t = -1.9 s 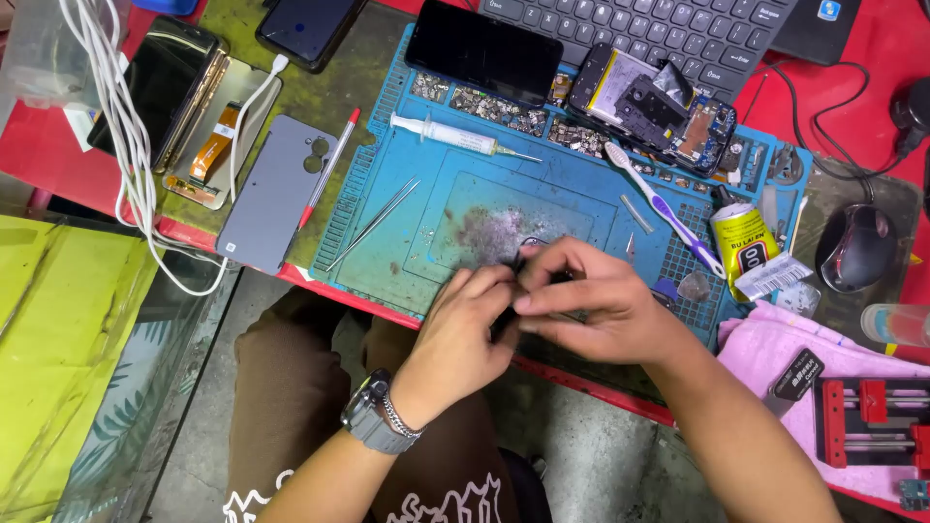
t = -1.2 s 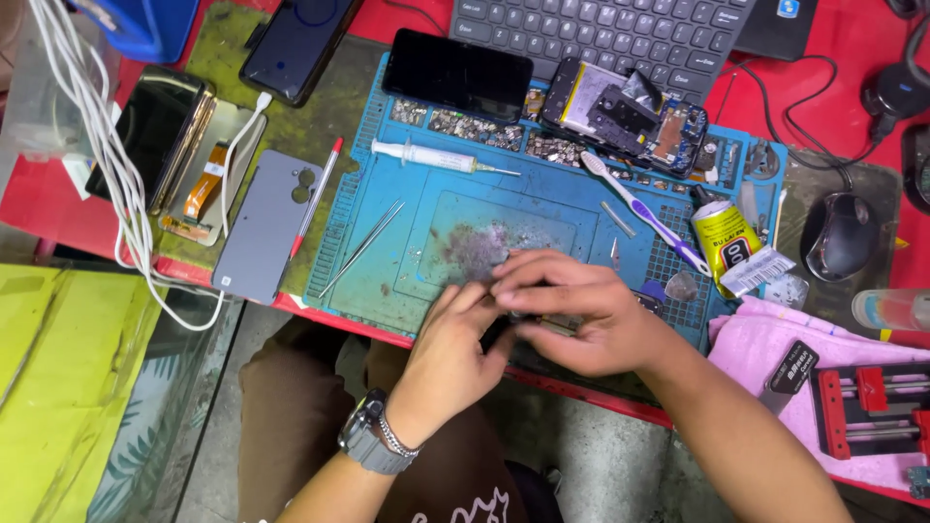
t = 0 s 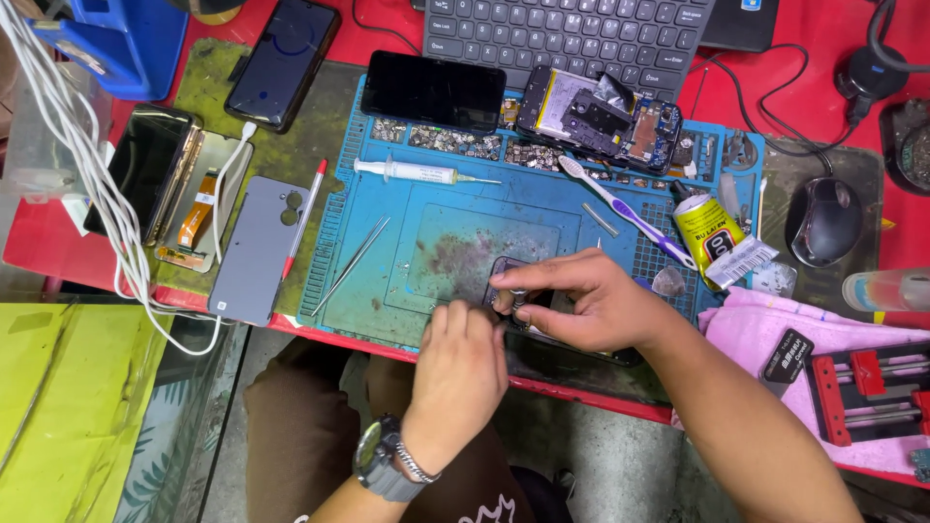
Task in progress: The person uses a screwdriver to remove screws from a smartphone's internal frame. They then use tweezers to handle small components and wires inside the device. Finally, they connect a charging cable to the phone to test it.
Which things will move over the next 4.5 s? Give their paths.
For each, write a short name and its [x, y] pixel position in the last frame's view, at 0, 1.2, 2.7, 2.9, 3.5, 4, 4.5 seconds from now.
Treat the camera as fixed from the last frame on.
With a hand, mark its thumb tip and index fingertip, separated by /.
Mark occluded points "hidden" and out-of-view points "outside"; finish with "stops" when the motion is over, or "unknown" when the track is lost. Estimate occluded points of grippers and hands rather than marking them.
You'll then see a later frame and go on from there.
gray precision screwdriver: [507, 302] [500, 317] [498, 338] [502, 336] [513, 327] [552, 242] [567, 208]
left hand: [497, 332]/[485, 339] [472, 342]/[469, 323] [510, 348]/[495, 337] [504, 350]/[496, 335] [508, 355]/[512, 327] [490, 333]/[494, 324] [427, 298]/[445, 288]
right hand: [518, 312]/[495, 283] [522, 324]/[495, 310] [536, 360]/[511, 352] [539, 356]/[514, 347] [516, 338]/[503, 327] [557, 250]/[556, 192] [569, 207]/[585, 148]

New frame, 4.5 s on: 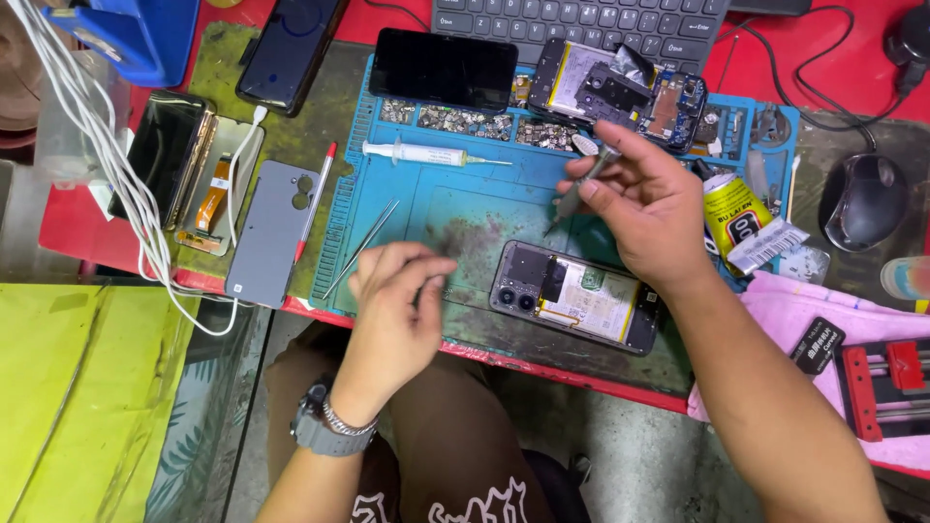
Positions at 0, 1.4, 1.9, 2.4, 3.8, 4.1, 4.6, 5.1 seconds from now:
opened smartphone with green-stickered battery: [574, 298] [573, 316] [573, 312] [570, 312] [587, 316] [581, 311] [580, 314] [566, 312]
gray precision screwdriver: [580, 190] [590, 179] [544, 229] [513, 264] [543, 235] [556, 214] [558, 208] [546, 219]
left hand: [435, 284]/[454, 274] [538, 351]/[492, 260] [537, 346]/[505, 283] [536, 346]/[504, 283] [526, 277]/[525, 272] [520, 275]/[513, 271] [524, 279]/[516, 280] [407, 289]/[405, 285]
right hand: [583, 189]/[599, 126] [589, 186]/[614, 124] [546, 241]/[549, 194] [514, 287]/[512, 251] [543, 237]/[539, 201] [564, 215]/[574, 170] [567, 206]/[576, 163] [555, 215]/[564, 171]

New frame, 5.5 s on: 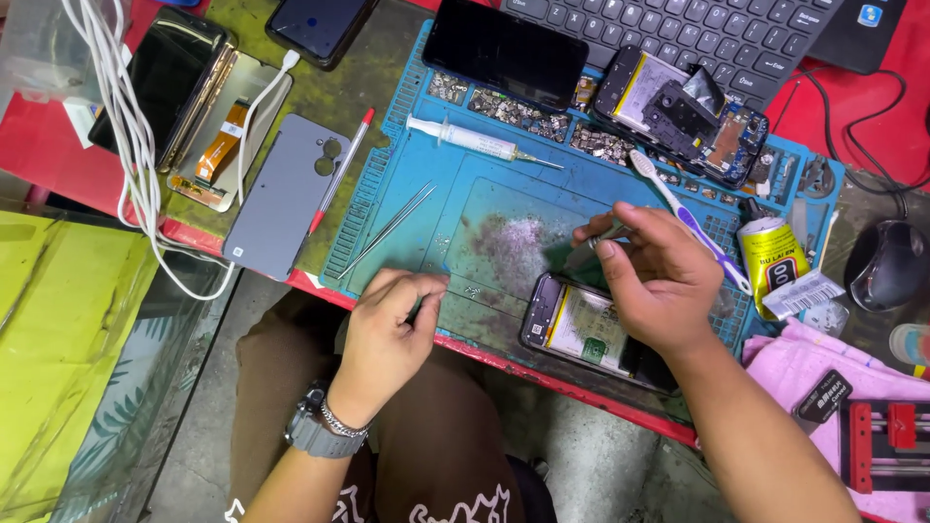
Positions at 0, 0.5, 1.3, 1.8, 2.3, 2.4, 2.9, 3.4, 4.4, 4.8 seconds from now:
gray precision screwdriver: [591, 247] [560, 272] [570, 277] [575, 272] [528, 209] [537, 202] [531, 208] [619, 208] [575, 251] [567, 277]
left hand: [437, 291]/[444, 291] [433, 296]/[443, 288] [518, 357]/[550, 326] [514, 363]/[550, 328] [500, 333]/[519, 314] [472, 273]/[494, 248] [421, 224]/[438, 208] [449, 325]/[461, 309] [529, 365]/[552, 316] [540, 361]/[553, 321]
right hand: [599, 246]/[615, 206] [567, 283]/[566, 265] [576, 282]/[580, 270] [577, 276]/[580, 268] [538, 285]/[526, 276] [541, 277]/[530, 265] [539, 229]/[544, 213] [595, 236]/[598, 215] [572, 271]/[586, 215] [579, 281]/[578, 264]

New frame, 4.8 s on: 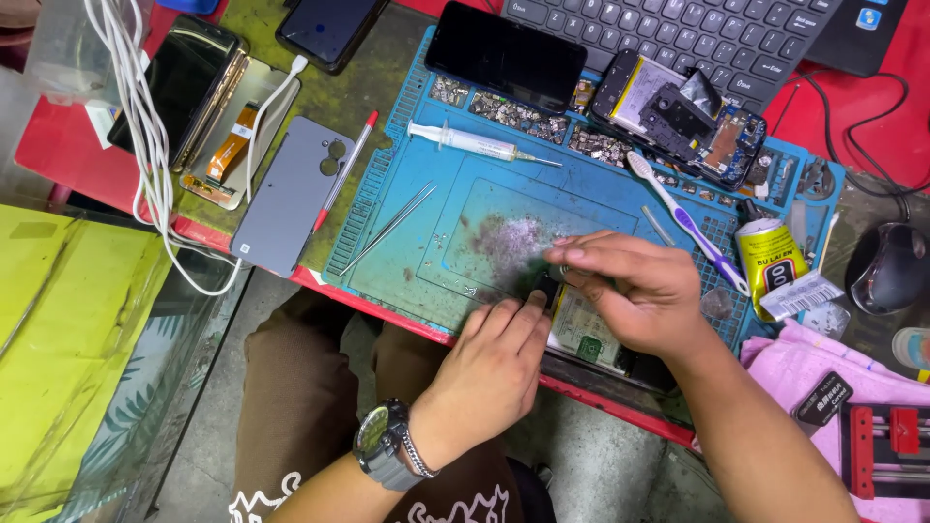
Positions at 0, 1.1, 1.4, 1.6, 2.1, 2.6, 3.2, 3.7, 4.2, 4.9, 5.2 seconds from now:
gray precision screwdriver: [558, 272] [628, 200] [631, 195] [621, 199] [614, 202] [613, 203] [599, 218] [601, 219] [596, 236] [605, 271] [608, 287]
left hand: [534, 356]/[547, 317] [543, 290]/[539, 288] [538, 283]/[540, 273] [458, 270]/[462, 255] [448, 287]/[458, 284] [436, 291]/[467, 287] [550, 279]/[552, 272] [549, 274]/[540, 288] [537, 280]/[553, 274] stops
right hand: [570, 276]/[569, 259] [632, 203]/[665, 147] [636, 196]/[671, 143] [629, 197]/[664, 144] [621, 202]/[652, 148] [622, 200]/[650, 148] [605, 215]/[628, 160] [606, 215]/[629, 159] [594, 235]/[611, 195] [603, 279]/[593, 261] [608, 294]/[592, 282]

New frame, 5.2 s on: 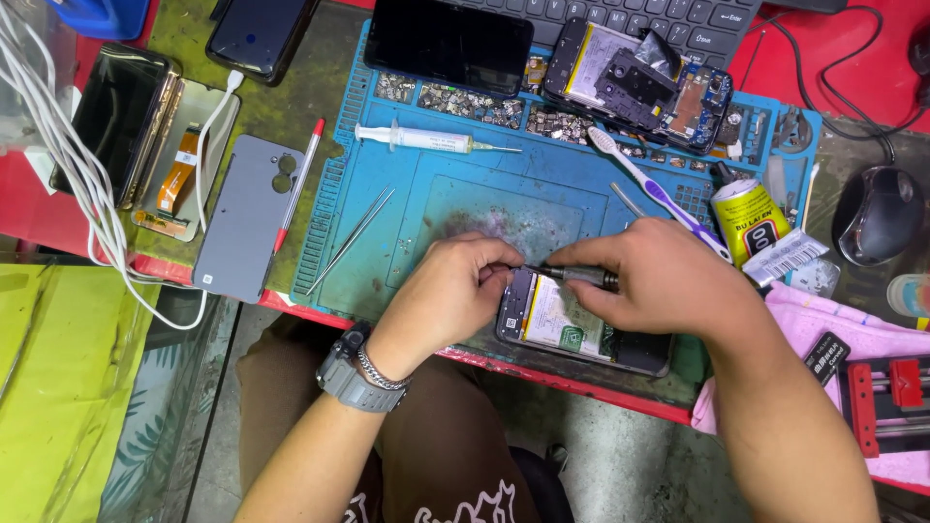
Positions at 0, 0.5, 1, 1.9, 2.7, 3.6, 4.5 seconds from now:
gray precision screwdriver: [581, 275] [580, 275] [575, 270] [578, 268] [561, 273] [578, 256] [568, 250]
left hand: [506, 274]/[525, 263] [506, 273]/[525, 264] [506, 274]/[524, 261] [504, 277]/[520, 268] [488, 273]/[513, 266] [510, 281]/[522, 270] [504, 288]/[494, 297]
right hand: [581, 282]/[565, 270] [569, 283]/[546, 273] [557, 269]/[546, 274] [559, 275]/[553, 271] [557, 277]/[539, 264] [560, 246]/[542, 254] [541, 290]/[541, 242]

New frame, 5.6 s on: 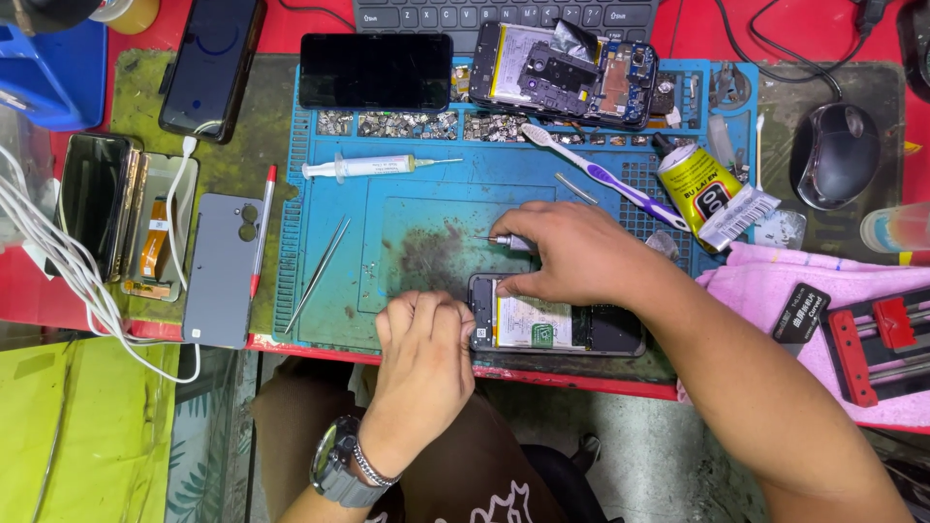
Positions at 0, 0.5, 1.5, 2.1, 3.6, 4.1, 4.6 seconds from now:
left hand: [459, 329]/[464, 321] [459, 347]/[467, 346] [465, 305]/[459, 316] [467, 326]/[460, 322] [463, 328]/[460, 310] [467, 309]/[463, 311] [465, 322]/[458, 323]

